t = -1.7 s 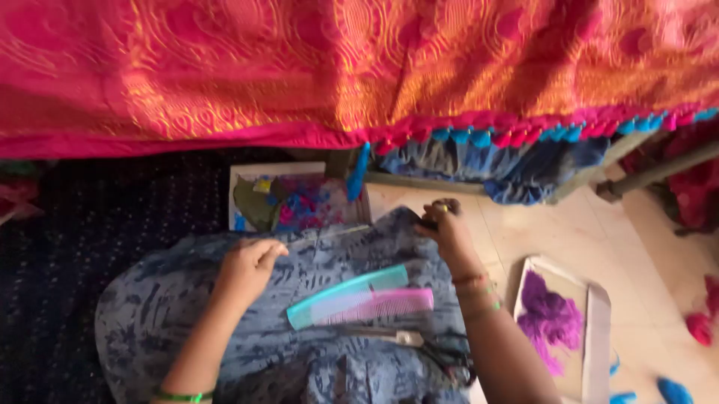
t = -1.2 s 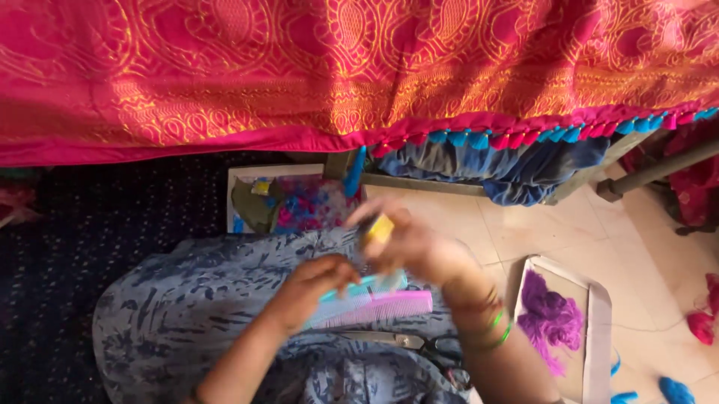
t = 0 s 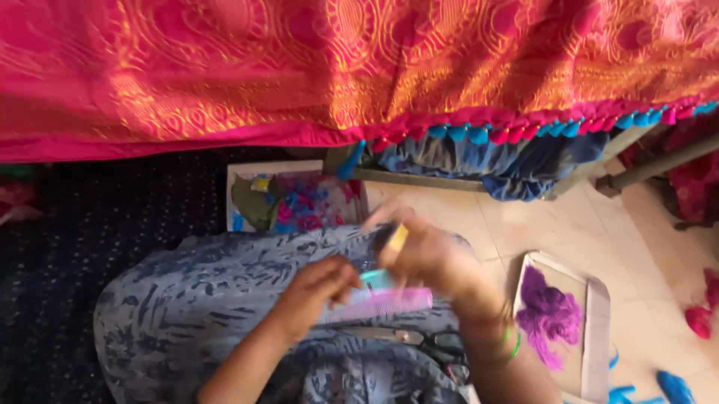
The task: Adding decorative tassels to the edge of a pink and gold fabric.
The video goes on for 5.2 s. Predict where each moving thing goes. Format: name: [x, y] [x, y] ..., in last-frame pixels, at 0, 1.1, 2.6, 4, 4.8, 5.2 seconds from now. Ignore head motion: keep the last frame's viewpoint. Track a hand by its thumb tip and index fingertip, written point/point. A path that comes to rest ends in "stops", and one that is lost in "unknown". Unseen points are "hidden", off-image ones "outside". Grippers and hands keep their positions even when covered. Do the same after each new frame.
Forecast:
gold thread spool: [393, 241] [428, 209] [368, 347] [448, 230] [426, 211] [463, 200]
bundle of gold thread strands: hidden [332, 231] hidden [331, 247] stops
left hand: [345, 271]/[352, 287] [267, 248]/[269, 249] [372, 284]/[376, 299] [278, 259]/[284, 268] [272, 262]/[280, 273] [286, 247]/[289, 256]
right hand: [384, 260]/[373, 225] [428, 196]/[429, 195] [353, 374]/[334, 315] [443, 220]/[445, 218] [420, 203]/[422, 199] [445, 194]/[445, 201]

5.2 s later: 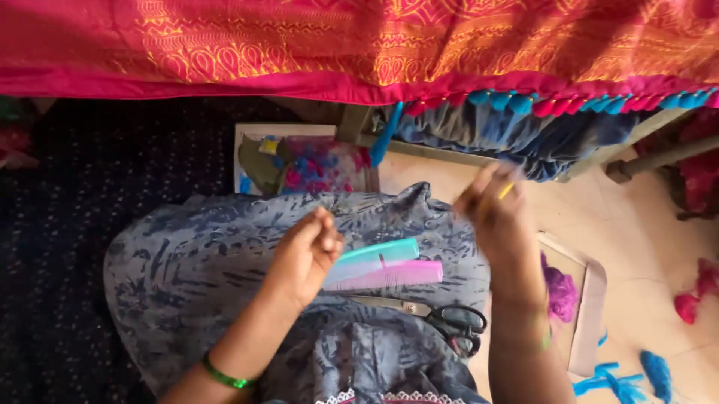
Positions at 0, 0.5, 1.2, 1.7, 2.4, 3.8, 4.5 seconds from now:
gold thread spool: [506, 187] [462, 201] [441, 200] [478, 220] [486, 195] [388, 349] [448, 266]
bundle of gold thread strands: [354, 224] [351, 224] [373, 242] [351, 222] [346, 223] hidden hidden
left hand: [319, 215]/[322, 224] [292, 232]/[296, 237] [329, 242]/[333, 255] [286, 223]/[293, 232] [281, 230]/[287, 237] [390, 260]/[399, 280] [346, 230]/[353, 240]
right hand: [487, 179]/[485, 186] [454, 188]/[457, 188] [452, 192]/[433, 176] [478, 204]/[490, 190] [472, 192]/[485, 184] [374, 375]/[347, 319] [438, 280]/[435, 250]

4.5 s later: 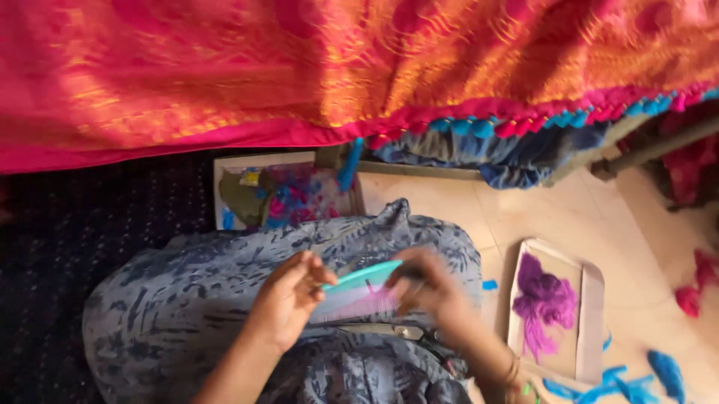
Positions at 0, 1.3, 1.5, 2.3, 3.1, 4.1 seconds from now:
gold thread spool: [409, 276] [466, 261] hidden hidden [462, 265] [462, 265]
bundle of gold thread strands: hidden hidden hidden hidden [340, 237] [324, 210]
black-handled scissors: [413, 333] [413, 333] [413, 333] [413, 333] [440, 339] [426, 268]
left hand: [302, 258]/[313, 266] [278, 266]/[291, 267] [304, 277]/[317, 279] [370, 267]/[371, 263] [334, 245]/[332, 250] [300, 195]/[305, 197]
right hand: [402, 292]/[396, 261] [463, 263]/[465, 251] [428, 240]/[445, 211] [451, 226]/[432, 246] [454, 386]/[454, 361] [414, 310]/[448, 288]

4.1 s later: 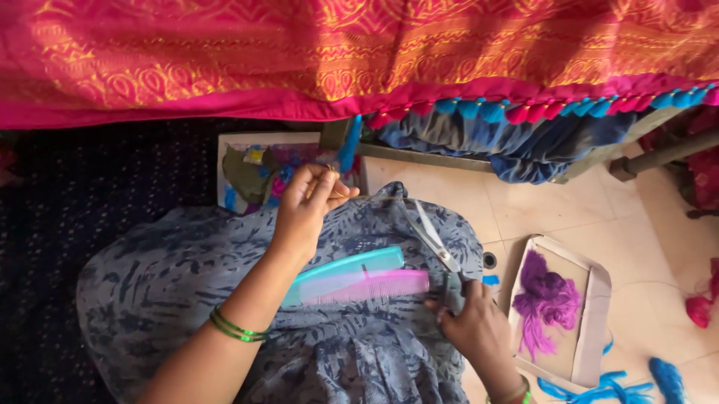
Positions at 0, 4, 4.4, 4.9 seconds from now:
black-handled scissors: [448, 263] [363, 341] stops
teal comb: [342, 273] [342, 273] [342, 273] [337, 288]
left hand: [331, 177]/[336, 179] outside [268, 285]/[266, 270] [299, 304]/[293, 275]

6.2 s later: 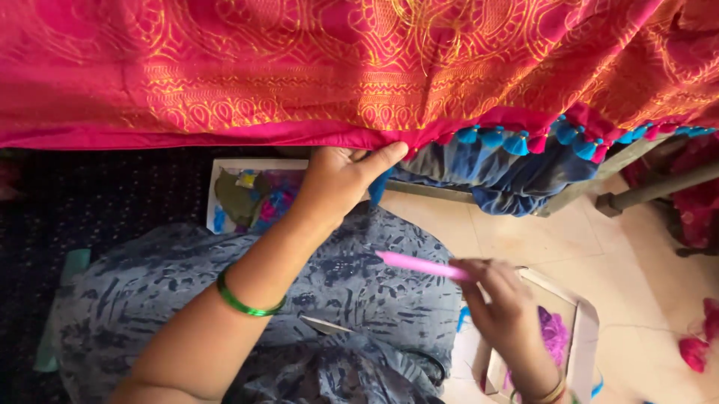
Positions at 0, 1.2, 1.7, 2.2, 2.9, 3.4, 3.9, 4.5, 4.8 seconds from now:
black-handled scissors: [365, 340] [365, 340] [365, 340] hidden hidden [382, 360] [424, 320] [510, 237] [513, 237]
pink comb: [433, 267] [358, 321] stops
long blue thread tassel: [379, 185] [370, 174] [396, 189] [399, 212] [386, 200] [375, 190] [336, 213] [326, 211] [321, 210]
left hand: [401, 150]/[397, 155] [380, 185]/[379, 189] [400, 148]/[398, 164] [402, 196]/[409, 188] [379, 161]/[382, 156] [395, 153]/[394, 166] [413, 161]/[409, 159] [419, 176]/[414, 182] [412, 172]/[410, 173]
right hand: [462, 283]/[456, 265] [401, 186]/[391, 178] [413, 177]/[387, 182] [390, 246]/[390, 249] [393, 180]/[376, 186] [420, 396]/[410, 377] unknown

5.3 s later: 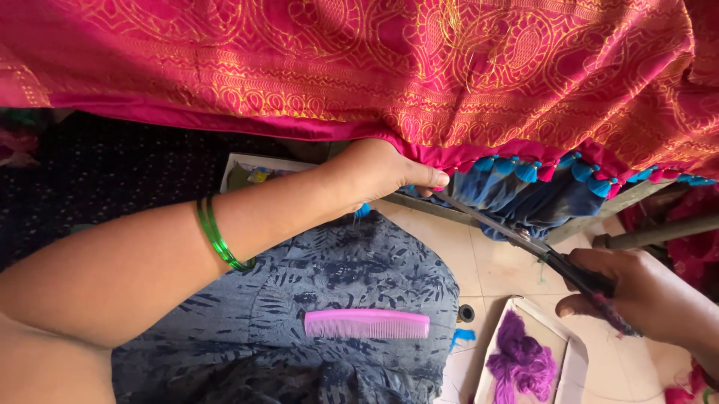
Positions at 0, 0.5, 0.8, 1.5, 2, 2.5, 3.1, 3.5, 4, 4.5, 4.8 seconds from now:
black-handled scissors: [537, 247] [533, 262] [418, 349] [402, 356] stops
long blue thread tassel: [363, 210] [361, 210] [388, 201] [408, 225] [425, 231] [410, 224] [404, 221] [426, 235] [400, 214] [417, 201] [412, 209]
left hand: [444, 182]/[442, 181] [446, 177]/[429, 186] [419, 162]/[421, 166] [416, 198]/[406, 193] [407, 191]/[413, 186] [420, 204]/[430, 206] [400, 192]/[403, 186] [424, 196]/[430, 187] [420, 197]/[418, 193] [409, 183]/[412, 192] [408, 185]/[412, 194]
right hand: [559, 313]/[583, 292] [553, 324]/[569, 293] [454, 382]/[437, 357] [434, 188]/[421, 187] [445, 213]/[411, 228] [408, 239]/[390, 251] [417, 196]/[403, 196] [449, 200]/[462, 193] [480, 124]/[481, 127] [571, 323]/[558, 309] [545, 269]/[541, 266]

